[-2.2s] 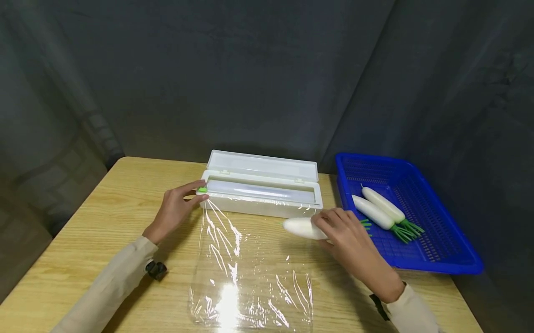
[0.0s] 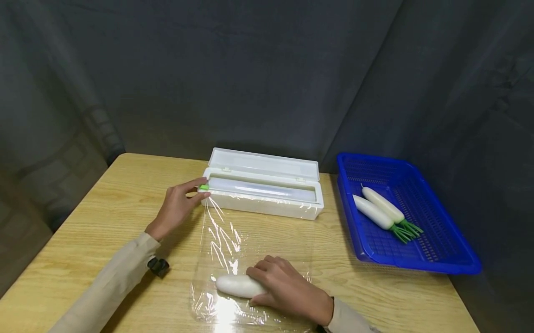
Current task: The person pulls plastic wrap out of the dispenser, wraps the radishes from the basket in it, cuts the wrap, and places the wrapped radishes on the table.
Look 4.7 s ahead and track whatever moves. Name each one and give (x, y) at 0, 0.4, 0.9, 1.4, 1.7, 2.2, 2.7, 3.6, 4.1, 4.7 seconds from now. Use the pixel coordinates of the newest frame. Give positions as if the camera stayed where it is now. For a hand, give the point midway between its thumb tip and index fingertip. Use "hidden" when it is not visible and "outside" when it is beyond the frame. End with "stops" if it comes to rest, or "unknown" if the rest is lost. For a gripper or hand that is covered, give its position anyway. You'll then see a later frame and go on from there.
clear plastic wrap sheet: (254, 263) (254, 263) (254, 263) (254, 263) (254, 263) (254, 263) (254, 263) (255, 260) (256, 254) (257, 248)
left hand: (208, 187) (208, 187) (208, 186) (209, 187) (208, 188) (207, 193) (215, 252) (192, 328) (198, 309) (207, 281)
right hand: (250, 294) (250, 295) (247, 292) (254, 290) (261, 291) (275, 300) (284, 325) (297, 332) (302, 311) (305, 277)

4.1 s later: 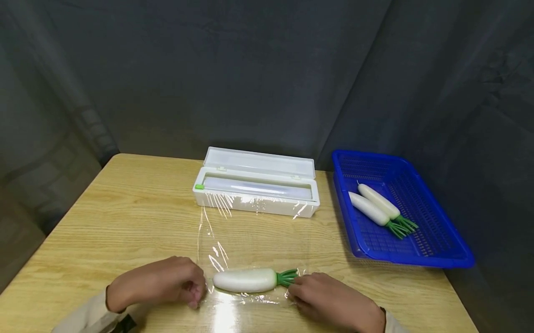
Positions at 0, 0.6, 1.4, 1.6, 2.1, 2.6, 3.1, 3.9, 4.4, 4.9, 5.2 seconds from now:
white radish with green stems: (252, 280) (252, 280) (252, 273) (253, 274) (252, 280) (253, 280) (253, 270) (253, 261) (253, 259) stops
clear plastic wrap sheet: (252, 253) (253, 247) (252, 244) (253, 245) (253, 249) (254, 249) (254, 242) (255, 239) stops
left hand: (194, 309) (203, 281) (208, 259) (210, 260) (212, 258) (236, 291) (238, 278) (237, 263) (238, 262) stops
right hand: (298, 309) (301, 275) (296, 264) (296, 261) (280, 283) (275, 297) (276, 284) (281, 266) (282, 261) (269, 261) (271, 258)

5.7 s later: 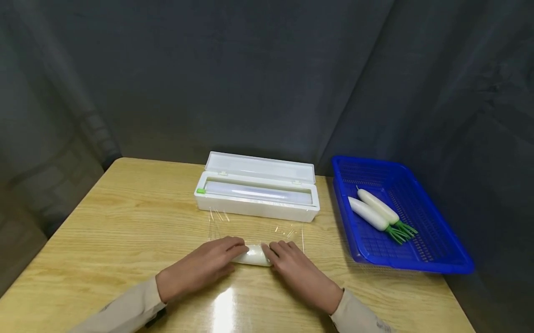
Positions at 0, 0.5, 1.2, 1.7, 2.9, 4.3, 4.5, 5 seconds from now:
white radish with green stems: (255, 255) (255, 251) (256, 247) (258, 243) (256, 231) stops
clear plastic wrap sheet: (256, 237) (255, 235) (256, 233) (258, 231) (256, 226) (250, 229) stops
left hand: (243, 261) (243, 255) (245, 248) (248, 243) (247, 232) (202, 192) (207, 193) (209, 190)
right hand: (271, 256) (274, 252) (280, 251) (279, 248) (270, 234) (251, 216) (247, 212) (234, 200)

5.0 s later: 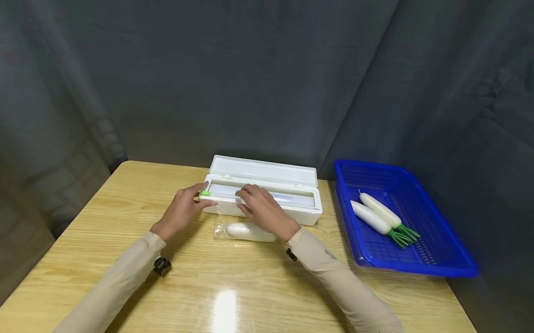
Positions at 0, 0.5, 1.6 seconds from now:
right hand: (237, 202) (213, 196) (210, 196)

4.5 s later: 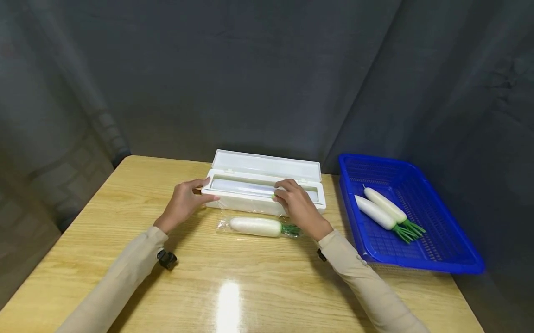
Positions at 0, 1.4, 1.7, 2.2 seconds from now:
right hand: (277, 200) (310, 204) (317, 205) (327, 206)

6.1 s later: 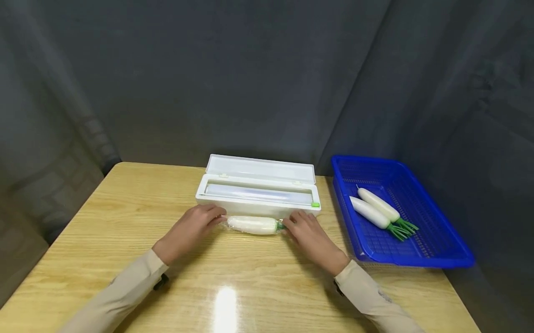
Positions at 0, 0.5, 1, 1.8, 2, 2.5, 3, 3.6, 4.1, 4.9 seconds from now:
white radish with green stems: (258, 225) (257, 231) (257, 238) (259, 238) (260, 245) (260, 249) (259, 251) (258, 255) (240, 260) (181, 227)
clear plastic wrap sheet: (258, 225) (257, 231) (257, 238) (259, 238) (260, 245) (260, 249) (259, 250) (257, 256) (241, 264) (181, 231)
left hand: (225, 221) (231, 225) (228, 244) (236, 243) (235, 252) (240, 257) (252, 250) (259, 256) (244, 263) (178, 229)
right hand: (286, 231) (282, 237) (282, 246) (286, 247) (285, 252) (286, 262) (279, 272) (275, 269) (283, 259) (295, 237)

